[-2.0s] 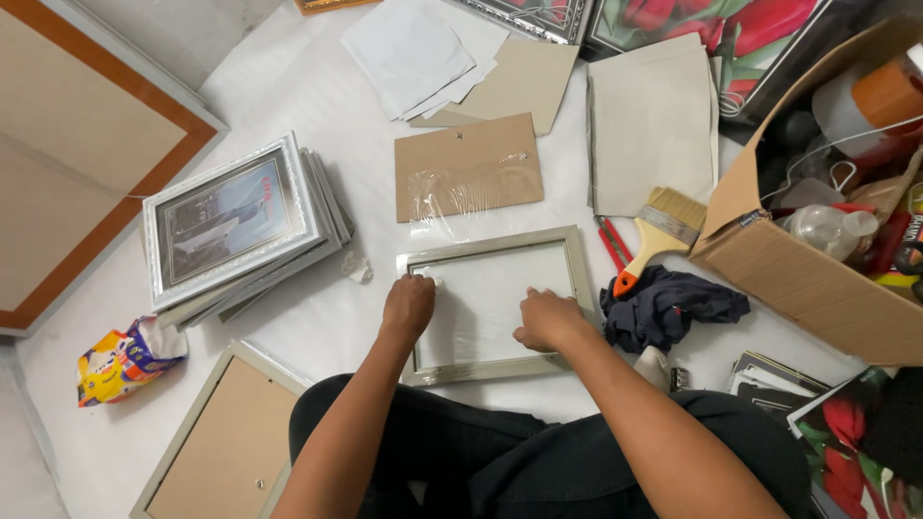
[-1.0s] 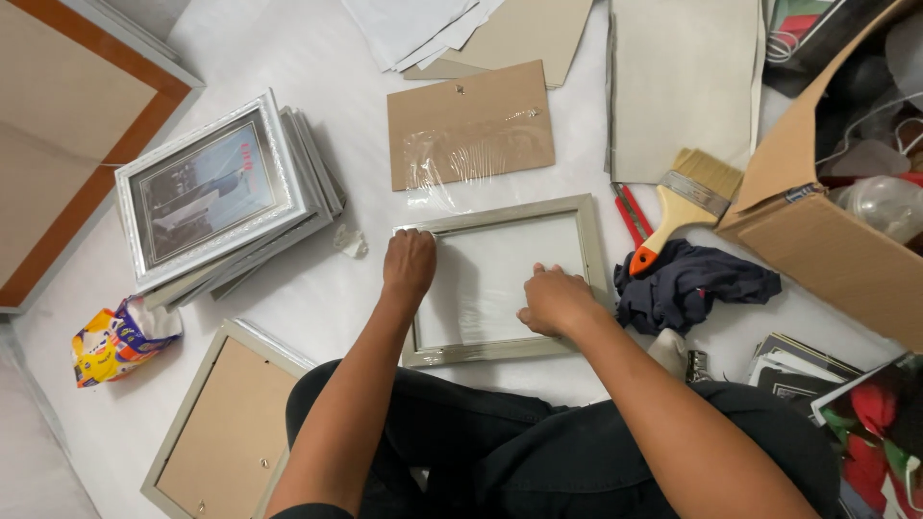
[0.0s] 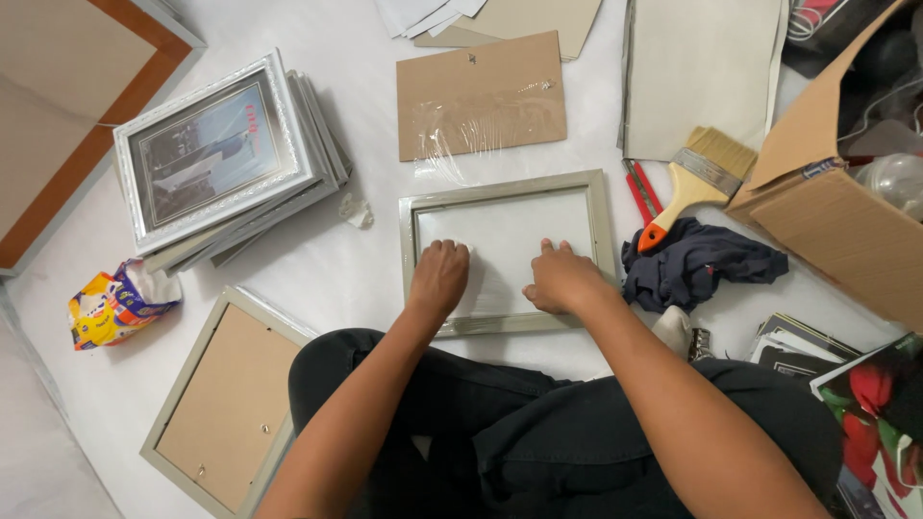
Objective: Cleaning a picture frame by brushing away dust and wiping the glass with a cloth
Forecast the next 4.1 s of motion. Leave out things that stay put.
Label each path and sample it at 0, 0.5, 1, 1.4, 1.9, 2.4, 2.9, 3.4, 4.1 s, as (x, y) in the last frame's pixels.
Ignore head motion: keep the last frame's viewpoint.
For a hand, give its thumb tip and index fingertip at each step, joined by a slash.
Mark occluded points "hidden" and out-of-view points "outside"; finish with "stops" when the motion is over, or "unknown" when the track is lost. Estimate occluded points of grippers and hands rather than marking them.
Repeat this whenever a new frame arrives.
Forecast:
crumpled white tissue wad: (464, 248) (460, 208) (499, 295) (487, 194) (502, 230) (523, 271) (511, 187) (532, 271) (539, 202)
left hand: (455, 260)/(455, 260) (458, 227)/(457, 227) (491, 308)/(492, 307) (482, 214)/(483, 212) (498, 249)/(497, 247) (523, 293)/(523, 288) (506, 208)/(507, 204) (520, 287)/(523, 283) (532, 215)/(533, 213)
right hand: (534, 290)/(540, 272) (530, 287)/(535, 273) (543, 265)/(543, 248) (552, 241)/(549, 224) (573, 221)/(567, 208) (605, 214)/(594, 194) (590, 200)/(586, 177) (585, 216)/(579, 198) (574, 219)/(573, 207)

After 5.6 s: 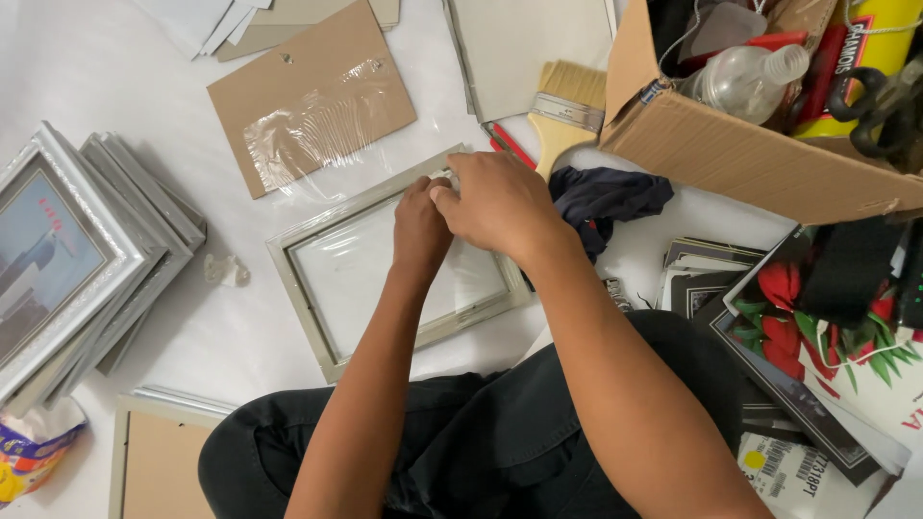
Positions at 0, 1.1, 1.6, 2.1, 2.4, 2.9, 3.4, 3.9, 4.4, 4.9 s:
crumpled white tissue wad: (443, 180) (448, 201) (451, 249) (455, 296) (430, 255) (396, 206) (431, 309) (373, 216) (399, 259) (400, 295)
left hand: (448, 199)/(448, 207) (459, 216)/(456, 215) (452, 237)/(452, 237) (460, 311)/(461, 306) (433, 272)/(434, 266) (402, 229)/(404, 224) (435, 323)/(437, 316) (384, 235)/(388, 227) (403, 273)/(404, 269) (405, 307)/(410, 303)
right hand: (444, 190)/(458, 170) (454, 211)/(454, 199) (451, 215)/(451, 200) (473, 269)/(477, 266) (471, 279)/(478, 276) (471, 276)/(479, 282) (469, 274)/(480, 272) (452, 282)/(472, 283) (449, 289)/(464, 274) (456, 292)/(462, 265)

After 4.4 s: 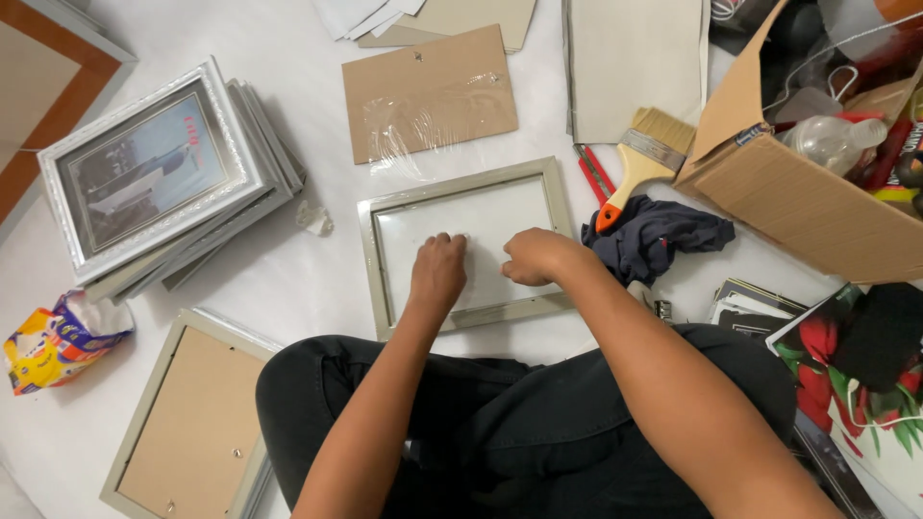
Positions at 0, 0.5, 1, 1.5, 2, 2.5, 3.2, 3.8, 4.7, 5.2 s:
crumpled white tissue wad: (461, 238) (455, 268) (434, 195) (446, 285) (417, 222) (426, 240) (407, 319) (403, 281) (423, 305) (436, 297)
left hand: (457, 254)/(459, 251) (453, 283)/(458, 281) (423, 211)/(428, 209) (444, 300)/(448, 302) (420, 240)/(426, 239) (419, 252)/(425, 251) (394, 266)/(392, 263) (365, 228)/(360, 214) (384, 251)/(361, 220) (386, 244)/(343, 255)
right hand: (508, 265)/(518, 261) (512, 270)/(517, 254) (506, 268)/(509, 250) (514, 269)/(517, 245) (512, 271)/(513, 249) (509, 274)/(510, 250) (455, 304)/(451, 276) (409, 288)/(414, 286) (429, 310)/(424, 314) (444, 301)/(444, 305)

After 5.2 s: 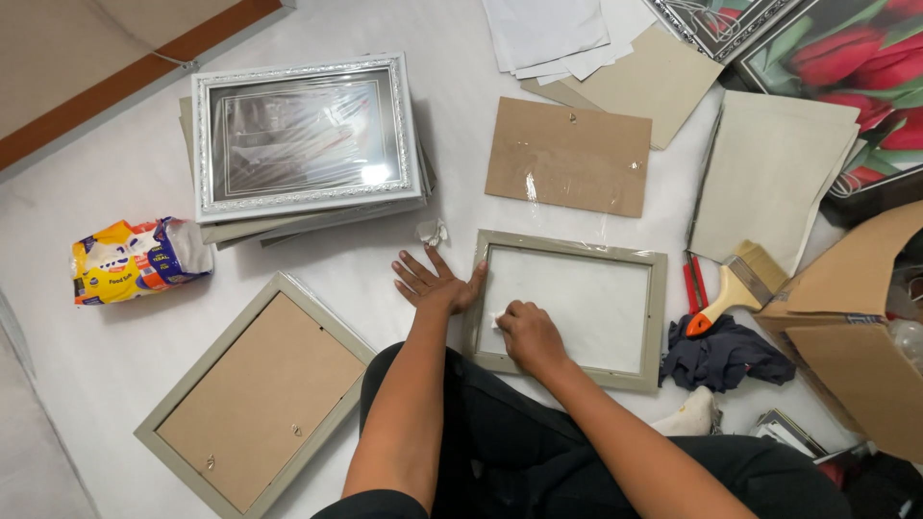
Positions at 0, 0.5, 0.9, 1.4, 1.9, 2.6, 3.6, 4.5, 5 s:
crumpled white tissue wad: (499, 320) (491, 281) (496, 346) (495, 265) (496, 335) (516, 267) (542, 261) (552, 258) (555, 326)
left hand: (483, 258)/(426, 250) (482, 260)/(425, 248) (508, 298)/(431, 249) (500, 284)/(433, 251) (498, 277)/(434, 250) (505, 297)/(433, 249) stops
right hand: (506, 326)/(502, 330) (500, 287)/(494, 285) (504, 353)/(498, 356) (502, 271)/(498, 274) (502, 342)/(498, 347) (523, 273)/(518, 276) (548, 269)/(541, 267) (563, 265)/(555, 264) (559, 347)/(552, 337)

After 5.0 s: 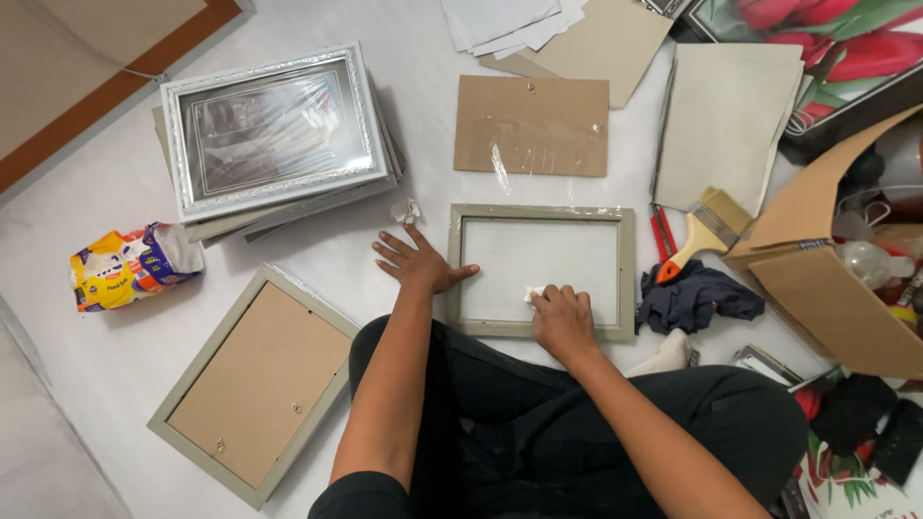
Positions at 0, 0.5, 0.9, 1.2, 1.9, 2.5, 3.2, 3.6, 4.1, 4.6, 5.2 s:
crumpled white tissue wad: (535, 294) (547, 304) (550, 291) (561, 244) (562, 293) (568, 277) (587, 259) (586, 310) (589, 243) (590, 259) (585, 283)
left hand: (479, 268)/(408, 228) (538, 324)/(542, 306) (560, 332)/(544, 292) (564, 286)/(553, 246) (562, 334)/(559, 301) (504, 281)/(505, 260) (456, 254)/(440, 242) (454, 265)/(440, 251) (460, 277)/(441, 247) (458, 276)/(443, 246) (458, 269)/(440, 249)
right hand: (540, 314)/(533, 305) (560, 344)/(548, 320) (586, 341)/(582, 310) (577, 341)/(580, 312) (572, 333)/(568, 306) (573, 326)/(569, 285) (582, 313)/(587, 271) (571, 362)/(588, 318) (572, 283)/(591, 249) (572, 310)/(590, 266) (569, 326)/(587, 290)

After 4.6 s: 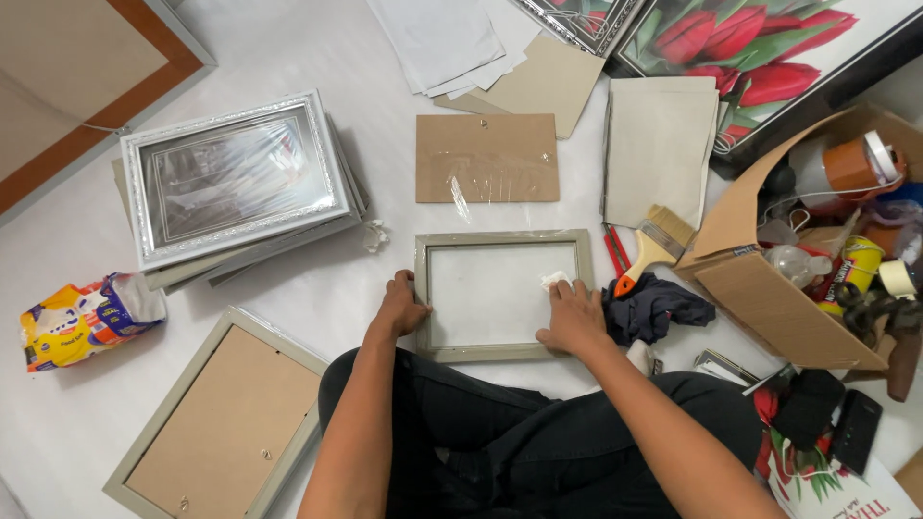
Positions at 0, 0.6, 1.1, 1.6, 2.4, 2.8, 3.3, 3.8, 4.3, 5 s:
crumpled white tissue wad: (554, 281) (551, 304) (549, 253) (549, 314) (542, 247) (530, 311) (520, 295) (515, 251) (510, 338) (480, 251)
right hand: (542, 331)/(555, 289) (540, 347)/(554, 311) (534, 289)/(552, 259) (533, 356)/(554, 318) (523, 292)/(543, 251) (518, 360)/(532, 314) (504, 332)/(521, 294) (500, 285)/(513, 257) (495, 380)/(507, 346) (472, 284)/(482, 256)

